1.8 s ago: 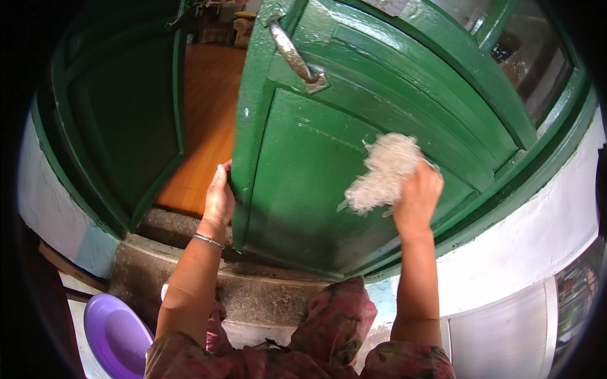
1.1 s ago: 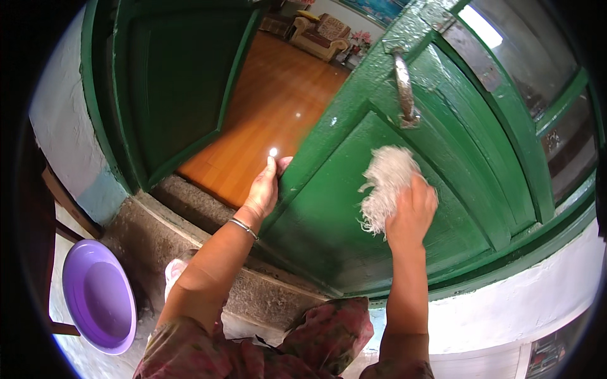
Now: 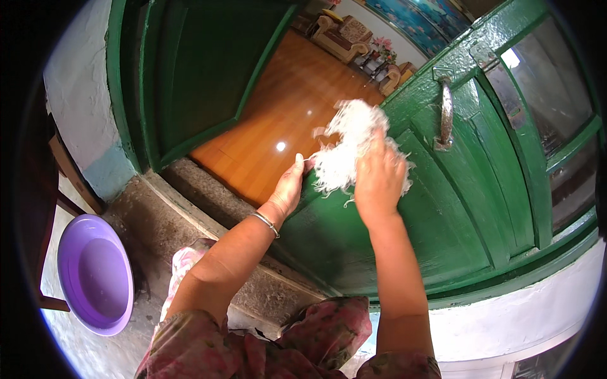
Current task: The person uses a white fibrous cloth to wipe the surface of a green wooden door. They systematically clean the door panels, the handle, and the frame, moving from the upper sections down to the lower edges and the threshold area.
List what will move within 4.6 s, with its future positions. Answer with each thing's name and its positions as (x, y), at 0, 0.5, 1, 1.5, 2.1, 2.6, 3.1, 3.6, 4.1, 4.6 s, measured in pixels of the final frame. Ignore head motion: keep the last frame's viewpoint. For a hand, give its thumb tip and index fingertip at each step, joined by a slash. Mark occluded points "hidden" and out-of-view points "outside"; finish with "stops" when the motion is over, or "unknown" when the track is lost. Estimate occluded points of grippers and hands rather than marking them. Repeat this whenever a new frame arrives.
white fibrous cloth: (349, 147) (362, 113) (360, 140) (311, 184) (390, 122) (326, 160) (345, 150) (379, 97) (302, 179) (368, 133)
left hand: (299, 154)/(317, 160) (293, 152)/(317, 159) (291, 151)/(318, 160) (292, 154)/(315, 158) (295, 152)/(320, 162) (288, 154)/(313, 157) stops
right hand: (363, 158)/(370, 144) (382, 124)/(386, 114) (378, 144)/(380, 133) (333, 193)/(325, 183) (401, 128)/(401, 122) (344, 169)/(337, 160) (366, 156)/(360, 137) (404, 106)/(400, 88) (310, 190)/(305, 181) (392, 151)/(381, 121)

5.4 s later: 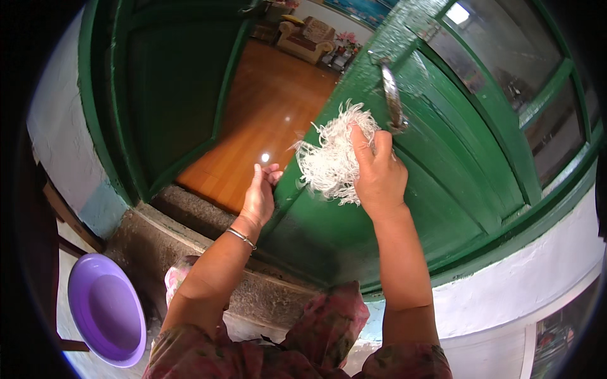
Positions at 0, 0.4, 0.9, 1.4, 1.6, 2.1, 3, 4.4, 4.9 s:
white fibrous cloth: (337, 154) (422, 223) (459, 217) (372, 134) (378, 134) (454, 217) (378, 124) (416, 156) (382, 109)
right hand: (363, 154)/(353, 128) (441, 235)/(446, 204) (472, 219)/(489, 202) (384, 148)/(396, 108) (390, 151)/(392, 116) (456, 226)/(472, 206) (388, 132)/(391, 79) (424, 151)/(420, 121) (387, 110)/(399, 80)

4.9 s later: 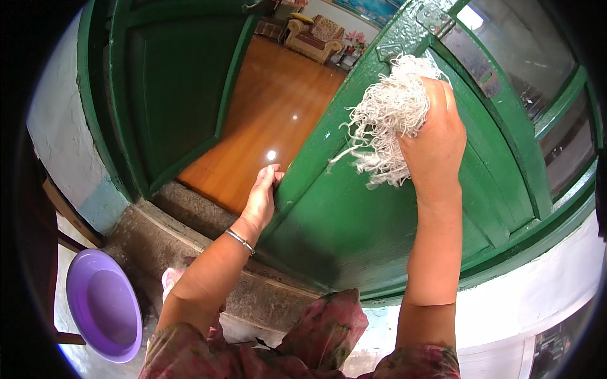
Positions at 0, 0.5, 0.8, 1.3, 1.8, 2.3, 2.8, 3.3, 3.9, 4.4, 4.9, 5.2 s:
white fibrous cloth: (394, 114) (370, 180) (348, 127) (364, 170) (339, 197) (318, 182) (302, 207) (315, 135) (320, 135) (337, 159) (325, 147) (331, 157)
green wooden door with metal pull handle: (471, 156) (472, 156) (473, 157) (475, 157) (475, 160) (475, 160) (475, 160) (476, 170) (483, 179) (482, 185) (480, 176) (476, 176)
left hand: (268, 167)/(280, 167) (269, 169)/(279, 167) (272, 170)/(281, 168) (271, 171)/(280, 171) (320, 208)/(328, 171) (291, 181)/(289, 138) (317, 200)/(310, 179) (315, 129)/(307, 94) (348, 136)/(374, 116) (319, 131)/(342, 101) (341, 131)/(381, 107) (351, 154)/(385, 136)
right hand: (398, 115)/(413, 83) (382, 176)/(385, 166) (364, 135)/(375, 108) (374, 177)/(388, 134) (333, 197)/(367, 170) (367, 192)/(375, 193) (375, 155)/(430, 134) (390, 135)/(410, 108) (396, 138)/(405, 118) (387, 126)/(405, 115) (398, 119)/(405, 127) (400, 118)/(405, 126)

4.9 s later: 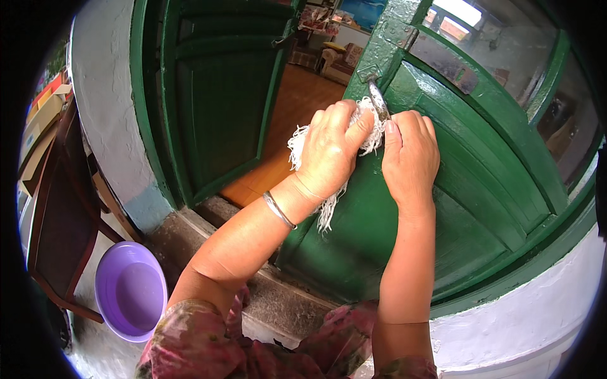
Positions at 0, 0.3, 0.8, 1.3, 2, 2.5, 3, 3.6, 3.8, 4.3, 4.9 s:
white fibrous cloth: (332, 152) (338, 160) (330, 106) (354, 101) (342, 186) (352, 173) (358, 171) (482, 253) (453, 186) (416, 128) (413, 144)
left hand: (347, 139)/(372, 116) (357, 159)/(380, 139) (324, 96)/(337, 60) (348, 99)/(358, 65) (338, 165)/(359, 153) (359, 138)/(372, 134) (363, 147)/(374, 132) (361, 99)/(383, 89) (347, 77)/(345, 39) (359, 82)/(363, 82) (364, 84)/(362, 81)
right hand: (387, 124)/(395, 130) (389, 123)/(395, 129) (389, 125)/(395, 129) (384, 126)/(392, 130) (387, 126)/(394, 126) (400, 153)/(409, 145) (389, 160)/(394, 153) (516, 214)/(514, 196) (477, 158)/(499, 149) (404, 102)/(395, 82) (414, 118)/(394, 96)

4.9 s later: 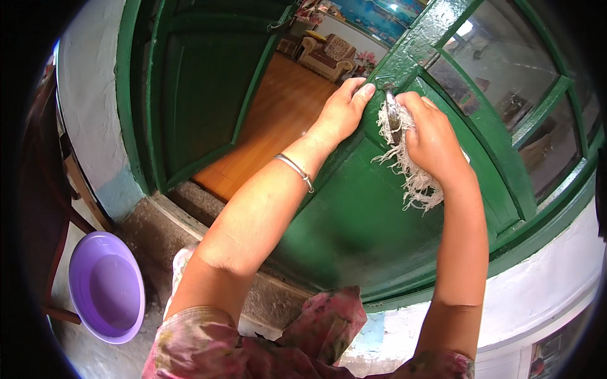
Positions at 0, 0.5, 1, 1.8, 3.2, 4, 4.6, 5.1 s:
white fibrous cloth: (413, 152) (424, 133) (401, 162) (399, 176) (397, 177) (473, 261) (389, 181) (409, 200)
green wooden door with metal pull handle: (455, 166) (458, 162) (454, 152) (455, 157) (454, 160) (462, 177) (462, 174) (460, 180)
left hand: (370, 88)/(365, 83) (373, 90)/(365, 84) (379, 92)/(372, 83) (393, 118)/(360, 89) (391, 116)/(363, 90) (375, 97)/(356, 90) (376, 100)/(360, 92) (368, 94)/(353, 87)
right hand: (416, 128)/(402, 106) (442, 121)/(442, 96) (417, 140)/(411, 113) (414, 139)/(405, 104) (412, 139)/(407, 113) (493, 243)/(498, 234) (406, 144)/(413, 134) (431, 189)/(434, 167)

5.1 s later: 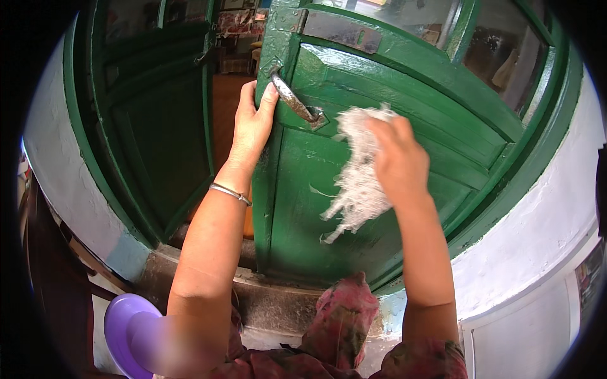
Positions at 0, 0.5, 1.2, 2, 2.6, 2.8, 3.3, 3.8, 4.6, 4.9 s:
white fibrous cloth: (360, 169) (452, 182) (312, 181) (337, 180) (314, 119) (335, 122) (458, 174) (456, 174) (351, 146) (408, 171)
left hand: (274, 84)/(265, 83) (279, 83)/(268, 83) (286, 87)/(272, 84) (282, 86)/(270, 84) (285, 89)/(273, 85) (276, 88)/(266, 83) (265, 86)/(261, 83) (275, 88)/(266, 84) (270, 88)/(264, 83) (265, 88)/(262, 83)
right hand: (383, 148)/(372, 123) (460, 175)/(459, 153) (325, 167)/(311, 156) (340, 158)/(326, 149) (323, 72)/(314, 54) (359, 87)/(349, 65) (484, 153)/(490, 131) (471, 150)/(479, 126) (367, 124)/(349, 105) (432, 150)/(421, 133)

